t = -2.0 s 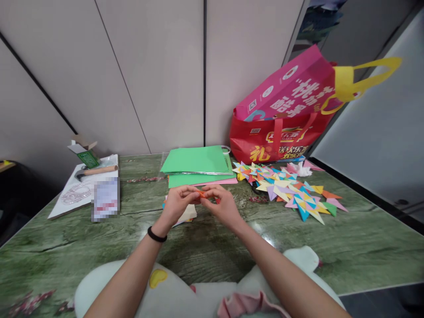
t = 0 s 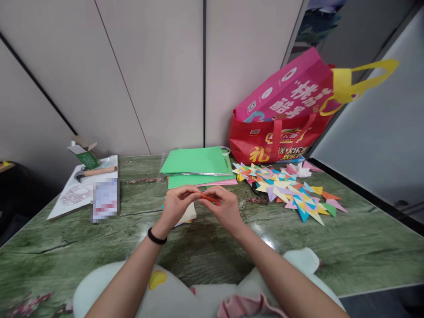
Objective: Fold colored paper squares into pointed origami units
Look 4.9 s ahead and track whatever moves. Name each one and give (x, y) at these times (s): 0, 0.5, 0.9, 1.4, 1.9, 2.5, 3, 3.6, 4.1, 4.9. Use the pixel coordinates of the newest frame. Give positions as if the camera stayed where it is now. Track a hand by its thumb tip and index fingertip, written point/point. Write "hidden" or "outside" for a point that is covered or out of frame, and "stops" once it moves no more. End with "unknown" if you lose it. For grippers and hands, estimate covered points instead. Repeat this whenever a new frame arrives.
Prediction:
orange origami unit: (207, 198) (201, 201) (202, 208) (204, 202) (200, 198) (202, 193) (201, 193) (202, 193) (200, 193) (205, 200)
left hand: (203, 194)/(202, 195) (203, 195)/(202, 195) (203, 197)/(202, 200) (206, 203)/(203, 187) (201, 193)/(197, 181) (205, 198)/(206, 194) (205, 199)/(203, 200) (205, 197)/(203, 199) (207, 202)/(203, 192) (210, 209)/(208, 196)
right hand: (201, 199)/(201, 198) (202, 197)/(203, 200) (198, 203)/(200, 204) (204, 195)/(207, 193) (204, 196)/(202, 190) (206, 192)/(206, 191) (204, 196)/(204, 194) (204, 197)/(204, 195) (202, 198)/(201, 195) (200, 198)/(201, 205)

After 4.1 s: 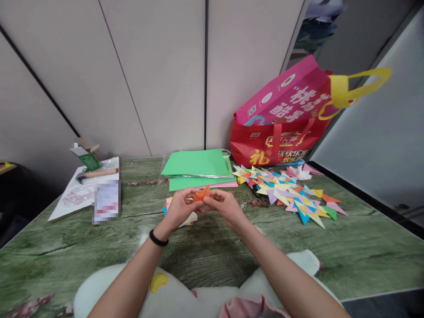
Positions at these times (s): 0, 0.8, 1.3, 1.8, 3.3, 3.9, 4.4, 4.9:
orange origami unit: (202, 194) (207, 201) (208, 208) (201, 194) (212, 196) (211, 197) (213, 192) (213, 192)
pale yellow paper square: (188, 217) (188, 217) (188, 217) (188, 217) (190, 211) (190, 210) (188, 207) (190, 203)
left hand: (209, 203)/(204, 194) (211, 211)/(209, 198) (214, 220)/(216, 205) (206, 202)/(201, 189) (187, 226)/(191, 197) (184, 225)/(192, 195) (185, 217)/(191, 192) (188, 210)/(191, 185)
right hand: (204, 200)/(203, 197) (201, 200)/(202, 206) (204, 196)/(204, 201) (203, 197)/(201, 198) (215, 199)/(214, 194) (209, 200)/(205, 198) (206, 206)/(201, 205) (202, 215)/(199, 203)

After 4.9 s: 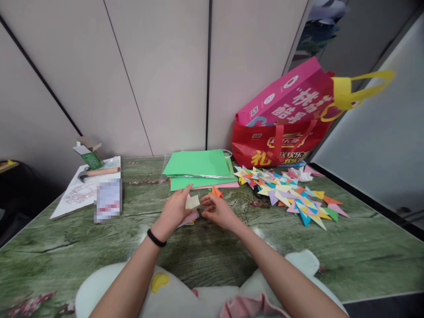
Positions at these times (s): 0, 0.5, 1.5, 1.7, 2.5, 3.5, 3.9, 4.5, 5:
pale yellow paper square: (192, 202) (192, 212) (200, 189) (195, 194) (191, 194) (194, 194) (201, 197) stops
left hand: (190, 210)/(193, 185) (190, 201)/(191, 181) (188, 183)/(185, 180) (190, 190)/(188, 180) (185, 190)/(183, 181) (192, 191)/(192, 185) (196, 186)/(199, 186) (202, 198)/(200, 190) (201, 197)/(199, 190)
right hand: (204, 215)/(201, 203) (200, 213)/(206, 189) (214, 193)/(211, 188) (211, 198)/(206, 191) (204, 208)/(199, 201) (205, 198)/(205, 197) (209, 194)/(210, 196) (211, 193)/(209, 190) (211, 193)/(210, 191)

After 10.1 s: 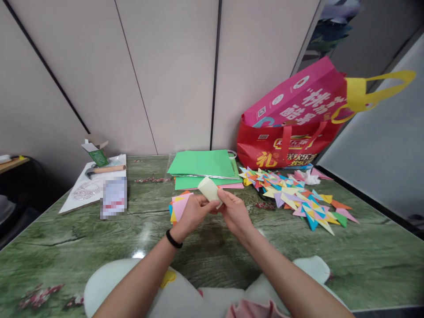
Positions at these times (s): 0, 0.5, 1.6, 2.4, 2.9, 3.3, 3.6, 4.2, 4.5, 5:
pale yellow paper square: (210, 191) (208, 193) (211, 196) (211, 200) (210, 202) (211, 202) (210, 202) (209, 197) (210, 196) (213, 197)
left hand: (221, 202)/(221, 206) (217, 201)/(216, 199) (211, 196)/(206, 196) (209, 196)/(208, 191) (210, 199)/(209, 194) (211, 198)/(209, 192) (210, 198)/(209, 192) (216, 205)/(213, 199) (217, 204)/(215, 197) (218, 207)/(214, 189)
right hand: (219, 191)/(214, 193) (218, 192)/(214, 193) (218, 191)/(214, 195) (215, 194)/(213, 199) (212, 197)/(210, 199) (212, 196)/(209, 198) (212, 197)/(209, 198) (214, 194)/(212, 197) stops

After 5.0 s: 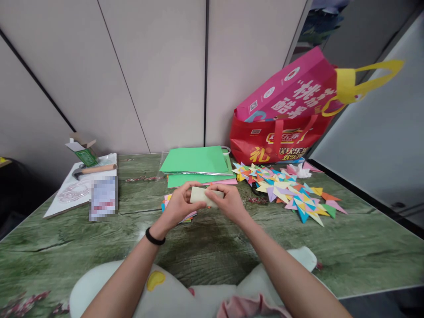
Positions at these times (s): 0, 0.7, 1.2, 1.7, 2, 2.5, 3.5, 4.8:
pale yellow paper square: (203, 195) (204, 193) (204, 191) (201, 189) (196, 184) (200, 192) (210, 183) (196, 189)
left hand: (208, 205)/(205, 187) (204, 200)/(206, 188) (203, 198)/(204, 186) (200, 196)/(201, 185) (195, 192)/(195, 181) (200, 199)/(202, 186) (190, 188)/(188, 179) (194, 185)/(190, 176)
right hand: (206, 192)/(205, 194) (203, 199)/(208, 183) (206, 199)/(208, 184) (210, 197)/(214, 186) (219, 190)/(222, 182) (204, 198)/(206, 195) (214, 190)/(216, 179) (204, 200)/(196, 190)

